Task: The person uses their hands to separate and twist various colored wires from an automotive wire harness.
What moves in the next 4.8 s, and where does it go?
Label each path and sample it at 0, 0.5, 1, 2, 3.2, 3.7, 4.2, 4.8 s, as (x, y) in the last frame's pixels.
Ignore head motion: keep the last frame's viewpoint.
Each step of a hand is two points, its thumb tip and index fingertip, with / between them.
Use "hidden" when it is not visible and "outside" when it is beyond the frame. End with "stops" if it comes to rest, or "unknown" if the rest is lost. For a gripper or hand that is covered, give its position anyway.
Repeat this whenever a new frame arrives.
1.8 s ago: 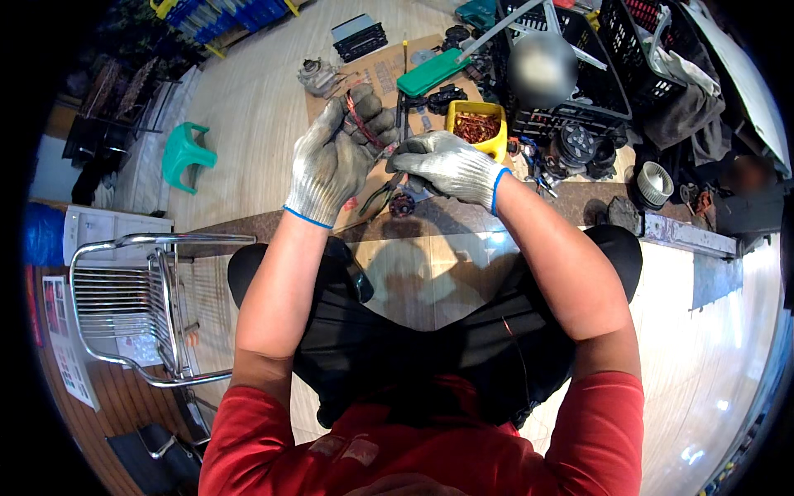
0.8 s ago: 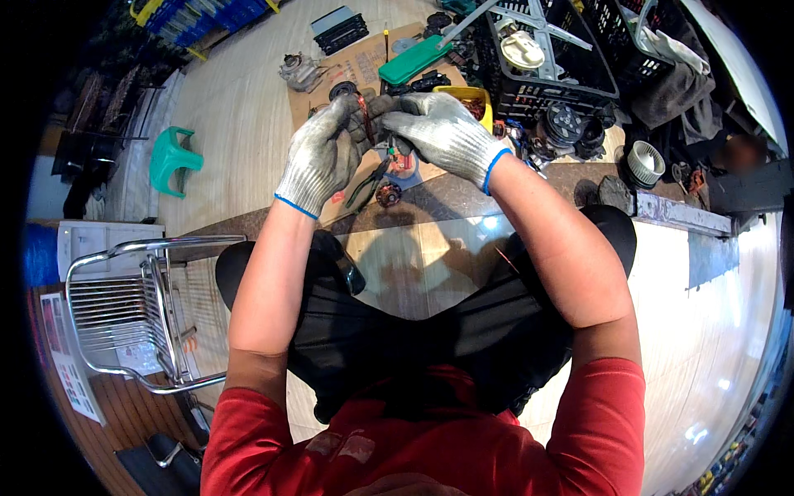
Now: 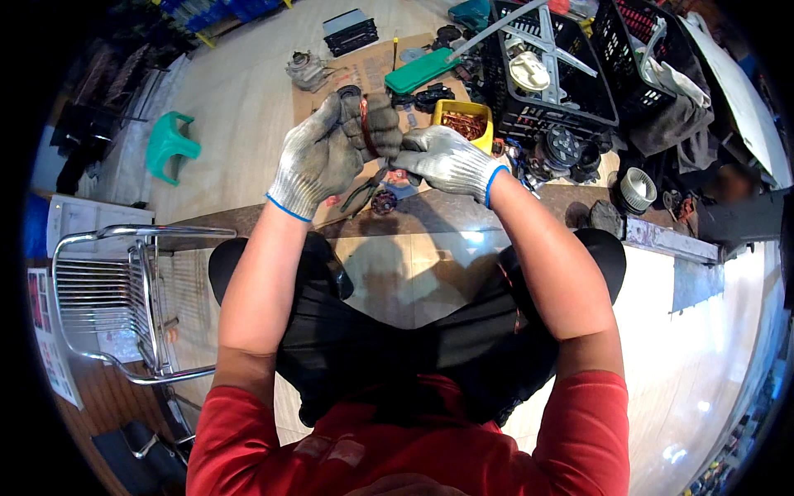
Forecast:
coiled copper wire bundle: (366, 128) (400, 160) (392, 126) (352, 117) (288, 94) (270, 105) (291, 132) (332, 132)
left hand: (324, 95)/(383, 98) (383, 155)/(401, 151) (375, 143)/(386, 125) (340, 99)/(359, 108) (264, 75)/(285, 63) (234, 97)/(268, 78) (260, 101)/(286, 89) (301, 92)/(329, 86)
right hand: (401, 168)/(395, 164) (413, 146)/(420, 140) (405, 142)/(405, 144) (390, 158)/(385, 150) (415, 202)/(418, 194) (404, 212)/(406, 204) (394, 214)/(393, 173) (361, 164)/(359, 162)

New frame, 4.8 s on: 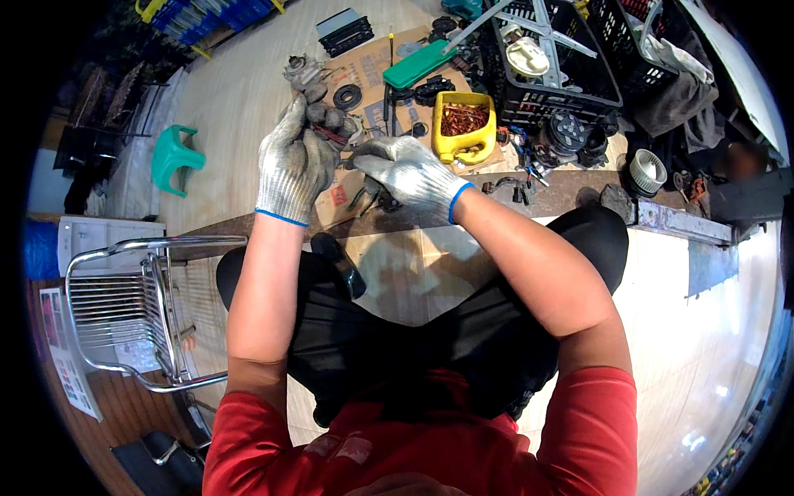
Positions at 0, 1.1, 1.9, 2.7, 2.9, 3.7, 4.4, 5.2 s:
coiled copper wire bundle: (328, 134) (364, 133) (346, 130) (366, 141) (344, 128) (332, 133) (335, 119) (330, 114)
left hand: (292, 97)/(320, 88) (328, 109)/(370, 121) (302, 108)/(331, 108) (341, 114)/(370, 124) (323, 110)/(351, 104) (299, 106)/(325, 100) (324, 117)/(344, 116) (329, 116)/(352, 111)
right hand: (359, 163)/(357, 162) (381, 146)/(380, 139) (377, 166)/(379, 160) (387, 148)/(392, 142) (379, 165)/(380, 159) (423, 106)/(424, 97) (443, 93)/(456, 59) (374, 163)/(375, 144)

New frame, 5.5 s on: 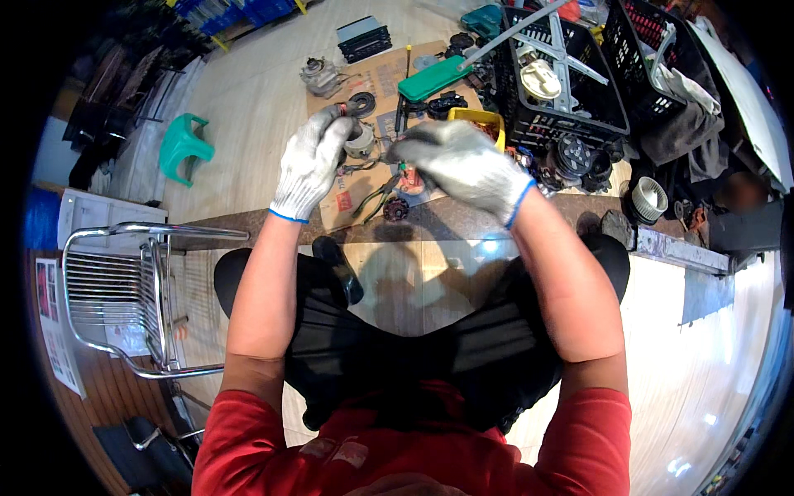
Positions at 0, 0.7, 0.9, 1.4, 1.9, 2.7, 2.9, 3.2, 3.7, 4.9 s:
coiled copper wire bundle: (342, 112) (244, 129) (269, 124) (380, 154) (388, 146) (396, 139) (409, 145) (405, 143) (421, 149) (418, 175)
left hand: (355, 121)/(348, 113) (203, 113)/(221, 106) (234, 105)/(257, 102) (371, 154)/(382, 152) (382, 141)/(383, 148) (391, 147)/(387, 138) (400, 154)/(400, 144) (396, 152)/(397, 146) (408, 175)/(407, 160) (422, 160)/(430, 165)
right hand: (407, 164)/(402, 147) (496, 145)/(503, 142) (526, 132)/(539, 109) (389, 170)/(379, 138) (399, 162)/(396, 155) (408, 155)/(406, 152) (413, 154)/(411, 154) (414, 152)/(416, 147) (424, 149)/(431, 158) (424, 137)/(409, 141)

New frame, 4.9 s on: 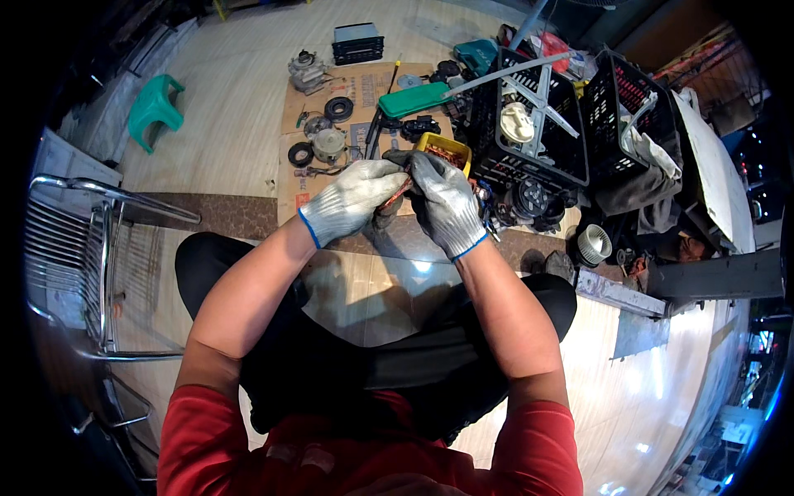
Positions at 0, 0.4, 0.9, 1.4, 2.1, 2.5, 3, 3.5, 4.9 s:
coiled copper wire bundle: (397, 193) (398, 188) (416, 176) (417, 169) (423, 174) (420, 183) (419, 184) (427, 181) (430, 174)
left hand: (404, 181)/(408, 186) (396, 170)/(409, 193) (416, 194)/(414, 205) (404, 182)/(420, 197) (405, 189)/(411, 203) (412, 194)/(412, 205) (413, 193)/(421, 207) (401, 172)/(414, 196) (426, 193)/(416, 193)
right hand: (413, 160)/(395, 160) (415, 156)/(403, 160) (428, 145)/(415, 156) (438, 160)/(422, 139) (422, 169)/(403, 164) (419, 172)/(412, 169) (429, 155)/(411, 166) (442, 142)/(431, 150) (438, 143)/(432, 152)

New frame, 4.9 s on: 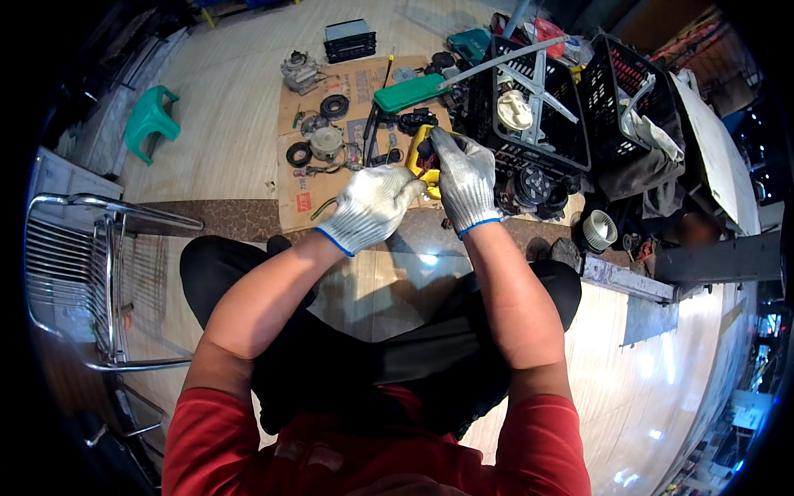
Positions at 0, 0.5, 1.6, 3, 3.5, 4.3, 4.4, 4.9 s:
coiled copper wire bundle: (427, 166) (414, 171) (414, 163) (405, 160) (413, 168) (404, 185) (414, 171) (397, 157)
left hand: (423, 186)/(414, 187) (412, 165)/(401, 179) (413, 173)/(413, 195) (404, 172)/(396, 179) (400, 168)/(406, 185) (398, 166)/(398, 180) (408, 175)/(406, 187) (397, 165)/(384, 165)
right hand: (433, 134)/(429, 144) (422, 137)/(416, 148) (421, 140)/(409, 144) (414, 150)/(409, 144) (434, 126)/(438, 148) (418, 150)/(416, 158) (418, 157)/(414, 153) (414, 141)/(406, 152)

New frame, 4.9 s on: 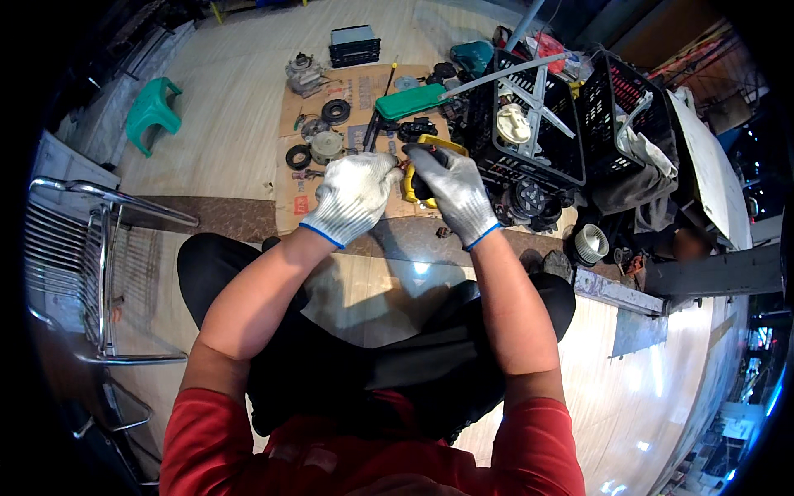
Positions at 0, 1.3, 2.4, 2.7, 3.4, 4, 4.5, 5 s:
coiled copper wire bundle: (402, 165) (398, 166) (372, 138) (380, 150) (382, 148) (382, 152) (386, 171) (383, 151)
left hand: (401, 172)/(389, 172) (387, 174)/(392, 153) (370, 144)/(362, 148) (374, 156)/(365, 153) (375, 156)/(371, 150) (373, 156)/(372, 151) (371, 175)/(373, 168) (371, 155)/(373, 155)
right hand: (419, 150)/(411, 160) (416, 171)/(429, 173) (429, 171)/(431, 147) (407, 151)/(400, 106) (410, 173)/(410, 157) (412, 168)/(416, 157) (411, 163)/(418, 159) (408, 165)/(405, 157)

